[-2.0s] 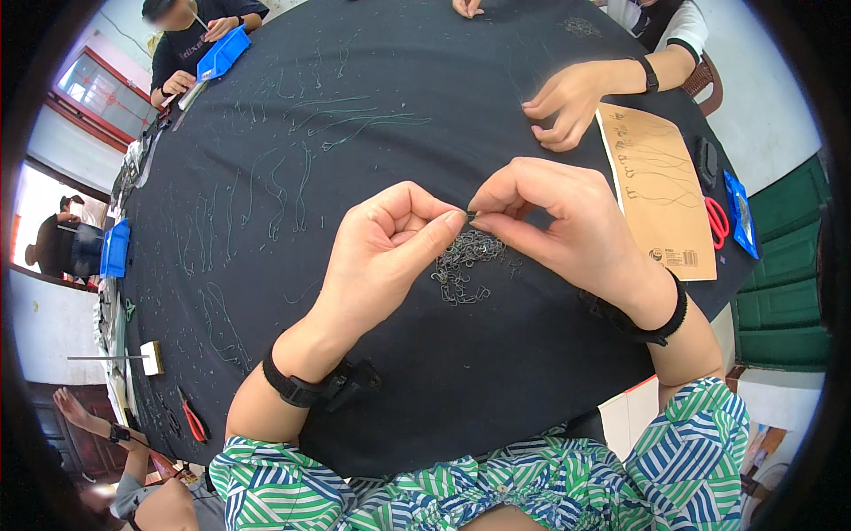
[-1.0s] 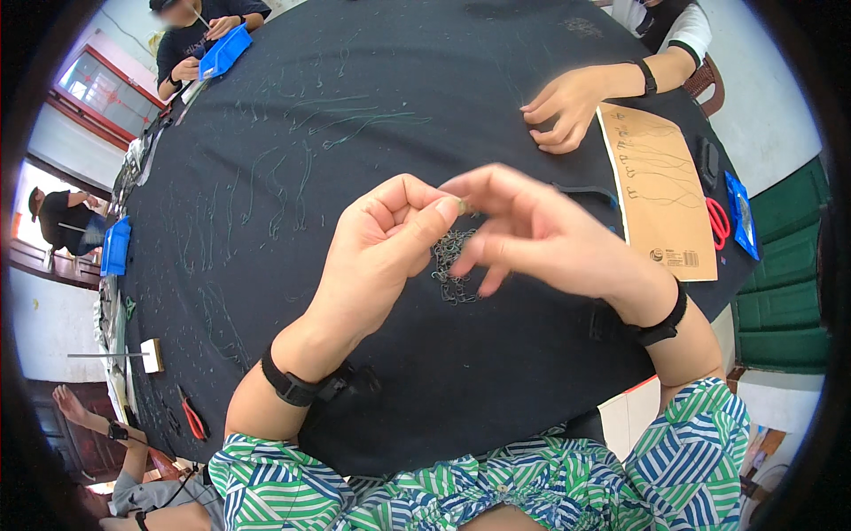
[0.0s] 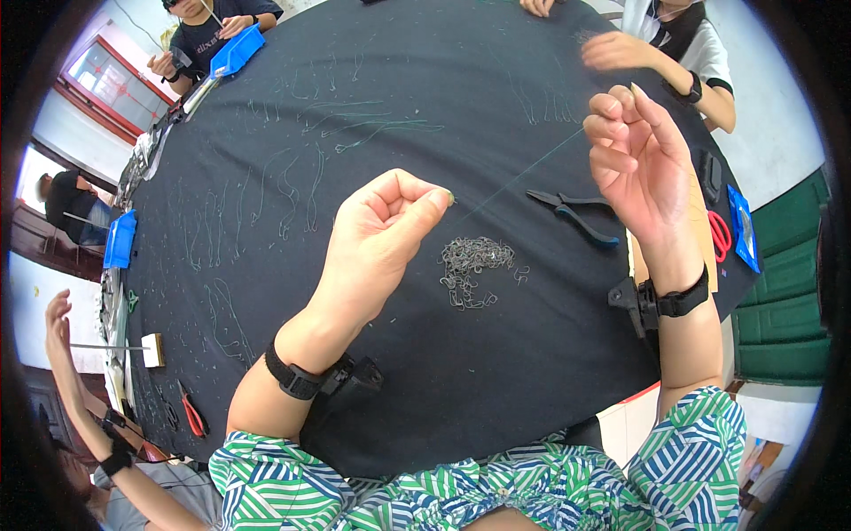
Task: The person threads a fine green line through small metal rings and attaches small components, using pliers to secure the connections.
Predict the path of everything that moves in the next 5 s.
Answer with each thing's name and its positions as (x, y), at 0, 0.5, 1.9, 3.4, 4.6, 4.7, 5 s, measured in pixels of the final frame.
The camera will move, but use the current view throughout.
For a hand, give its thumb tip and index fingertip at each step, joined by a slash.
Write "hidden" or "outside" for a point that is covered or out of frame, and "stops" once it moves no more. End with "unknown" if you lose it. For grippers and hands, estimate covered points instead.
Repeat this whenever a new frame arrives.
thin green line: (519, 175) (492, 221) (484, 230) (491, 222) (489, 212) (489, 212) (493, 218)
small metal hook: (452, 199) (486, 227) (484, 232) (489, 225) stops
left hand: (440, 196)/(443, 203) (473, 229)/(474, 232) (475, 241)/(468, 245) (479, 231)/(481, 230) (472, 228)/(472, 230) (472, 228)/(473, 229) (474, 228)/(480, 228)
right hand: (642, 98)/(618, 91) (527, 189)/(518, 164) (512, 242)/(521, 232) (512, 225)/(516, 217) stops

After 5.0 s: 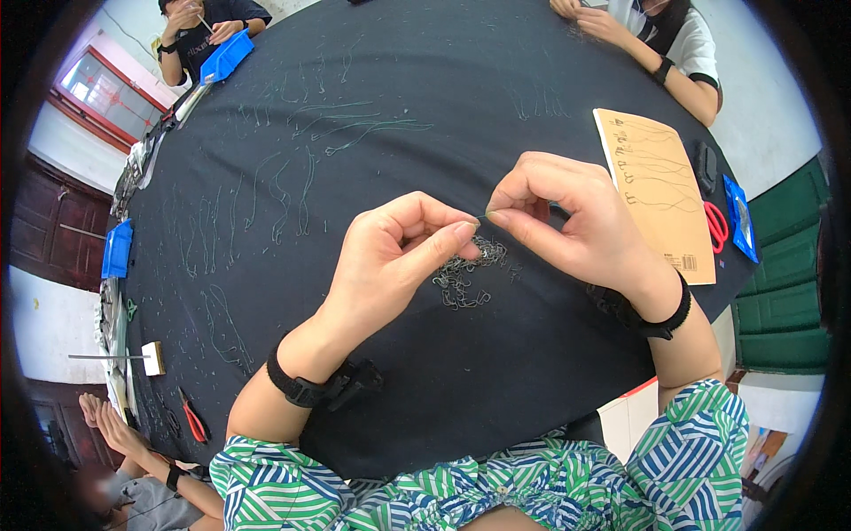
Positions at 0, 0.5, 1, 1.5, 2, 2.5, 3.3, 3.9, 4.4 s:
thin green line: (483, 218) (481, 223) (470, 229) (476, 226) (466, 228) (471, 222) (459, 223) (462, 227) (454, 226)
small metal hook: (477, 223) (475, 224) (468, 223) (472, 223) (463, 227) (470, 225) (454, 217) (460, 224) (452, 212)
left hand: (463, 228)/(470, 228) (461, 229)/(462, 230) (460, 224)/(457, 230) (460, 228)/(458, 233) (456, 229)/(449, 235) (461, 230)/(453, 237) (444, 220)/(430, 229) (449, 230)/(436, 239) (442, 220)/(431, 227)
right hand: (504, 218)/(509, 212) (506, 225)/(506, 220) (494, 240)/(499, 229) (500, 235)/(506, 231) (490, 229)/(476, 215) (478, 212)/(479, 220) (488, 244)/(495, 229) (467, 233)/(479, 239) (474, 247)/(474, 239)

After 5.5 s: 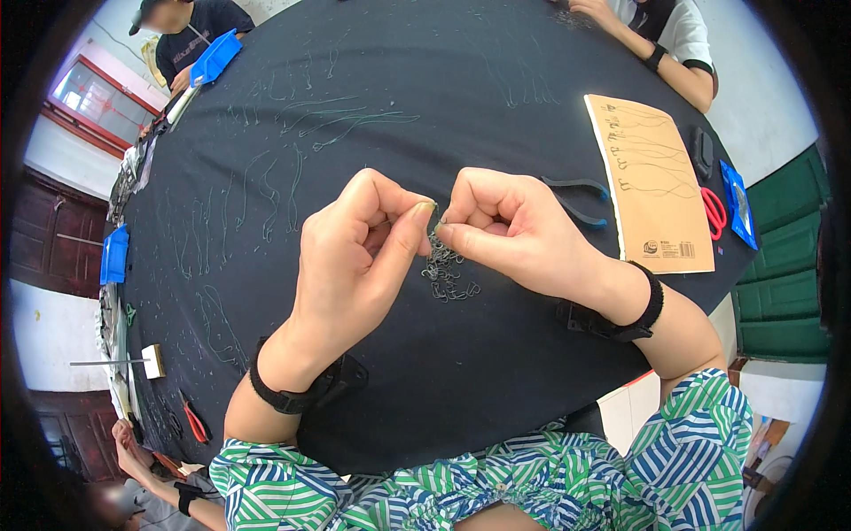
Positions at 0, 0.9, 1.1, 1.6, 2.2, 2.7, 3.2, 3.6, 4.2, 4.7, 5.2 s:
small metal hook: (435, 204) (440, 206) (435, 200) (451, 212) (440, 206) (439, 205) (444, 213) (438, 205) (435, 201) (427, 189) (436, 197)
left hand: (419, 209)/(413, 219) (424, 214)/(417, 220) (422, 213)/(416, 215) (432, 223)/(425, 228) (422, 212)/(419, 212) (422, 212)/(422, 211) (428, 219)/(421, 226) (426, 214)/(418, 225) (422, 204)/(421, 208) (414, 192)/(421, 194) (421, 202)/(428, 204)
right hand: (444, 233)/(463, 240) (451, 214)/(459, 221) (456, 243)/(465, 243) (461, 198)/(461, 197) (461, 227)/(468, 222) (448, 209)/(452, 217) (465, 208)/(470, 200) (451, 208)/(460, 212) (453, 227)/(462, 230) (464, 208)/(465, 187) (466, 212)/(471, 205)

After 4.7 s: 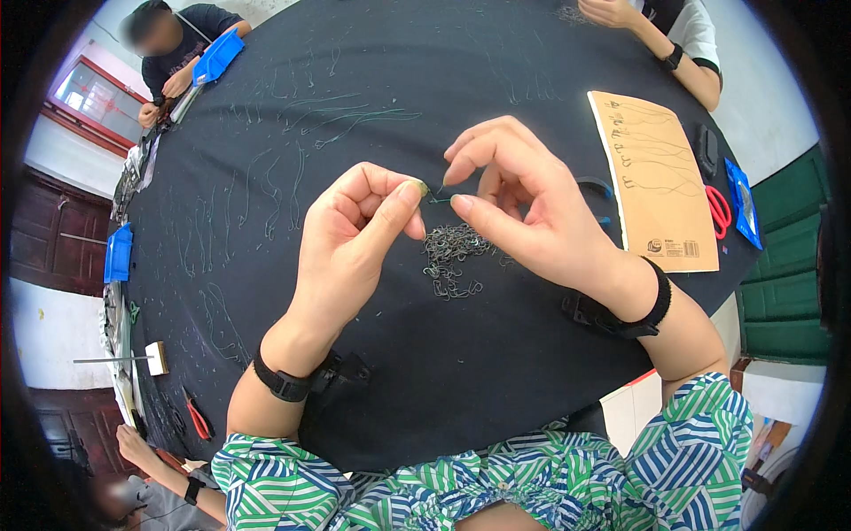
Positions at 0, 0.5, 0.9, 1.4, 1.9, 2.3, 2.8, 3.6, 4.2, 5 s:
thin green line: (436, 196) (440, 199) (429, 205) (435, 200) (443, 203) (455, 207) (438, 203) (420, 189) (412, 171) (400, 163)
small metal hook: (425, 187) (435, 195) (421, 184) (428, 192) (441, 194) (457, 209) (439, 196) (415, 172) (407, 160) (391, 159)
black and blue pliers: (588, 189) (588, 189) (588, 189) (588, 189) (588, 189) (588, 189) (588, 189) (588, 189) (540, 186) (481, 151)
left hand: (412, 190)/(420, 193) (420, 200)/(427, 202) (406, 188)/(415, 191) (414, 199)/(419, 200) (430, 200)/(436, 202) (445, 216)/(439, 225) (423, 204)/(419, 201) (397, 174)/(408, 179) (395, 163)/(400, 172) (384, 164)/(387, 168)
right hand: (463, 206)/(464, 185) (465, 210)/(471, 203) (455, 254)/(469, 238) (448, 213)/(440, 220) (470, 224)/(477, 221) (472, 202)/(477, 194) (440, 227)/(443, 235) (459, 318)/(451, 304) (554, 203)/(571, 186) (517, 182)/(532, 165)

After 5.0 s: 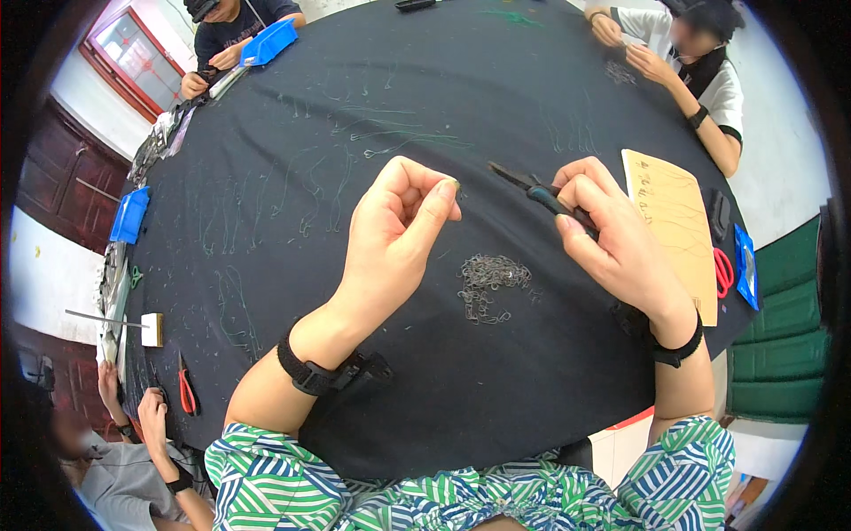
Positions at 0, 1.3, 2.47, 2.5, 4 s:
thin green line: (465, 190) (507, 138) (398, 146) (393, 145) (508, 202)
small metal hook: (457, 185) (457, 160) (393, 143) (386, 142) (509, 237)
black and blue pliers: (545, 195) (630, 137) (630, 190) (608, 195) (610, 229)
left hand: (451, 188)/(451, 192) (455, 165)/(448, 169) (384, 144)/(388, 147) (372, 142)/(377, 144) (490, 240)/(495, 230)
right hand: (562, 226)/(576, 213) (639, 161)/(653, 160) (634, 201)/(647, 196) (619, 222)/(633, 212) (519, 244)/(521, 248)

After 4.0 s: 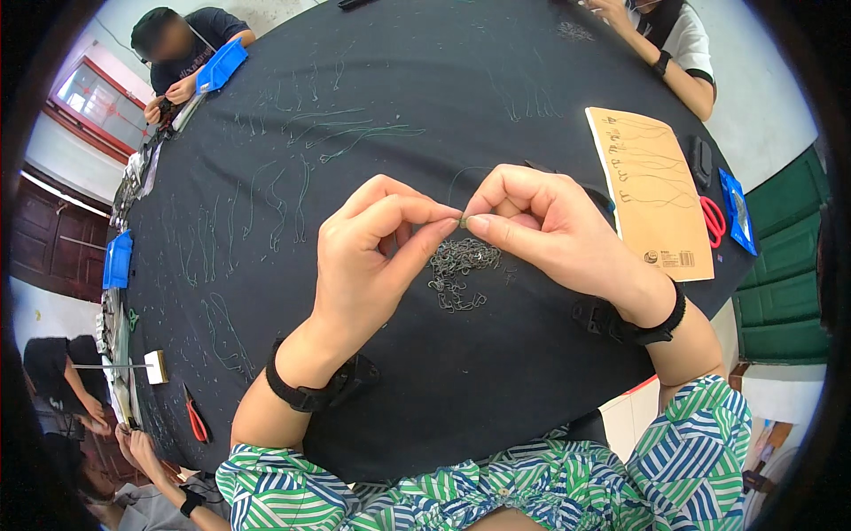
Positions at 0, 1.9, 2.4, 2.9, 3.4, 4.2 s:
thin green line: (456, 183) (494, 177) (521, 164) (472, 161) (437, 194) (437, 202)
small metal hook: (463, 219) (491, 255) (496, 255) (453, 211) (432, 200) (431, 204)
left hand: (445, 226)/(447, 215) (467, 239)/(461, 239) (475, 248)/(465, 246) (436, 206)/(431, 208) (412, 196)/(415, 197) (411, 198)/(416, 202)
right hand: (473, 225)/(478, 228) (481, 53)/(491, 106) (542, 19)/(546, 75) (531, 99)/(528, 68) (463, 190)/(457, 178) (460, 199)/(458, 182)

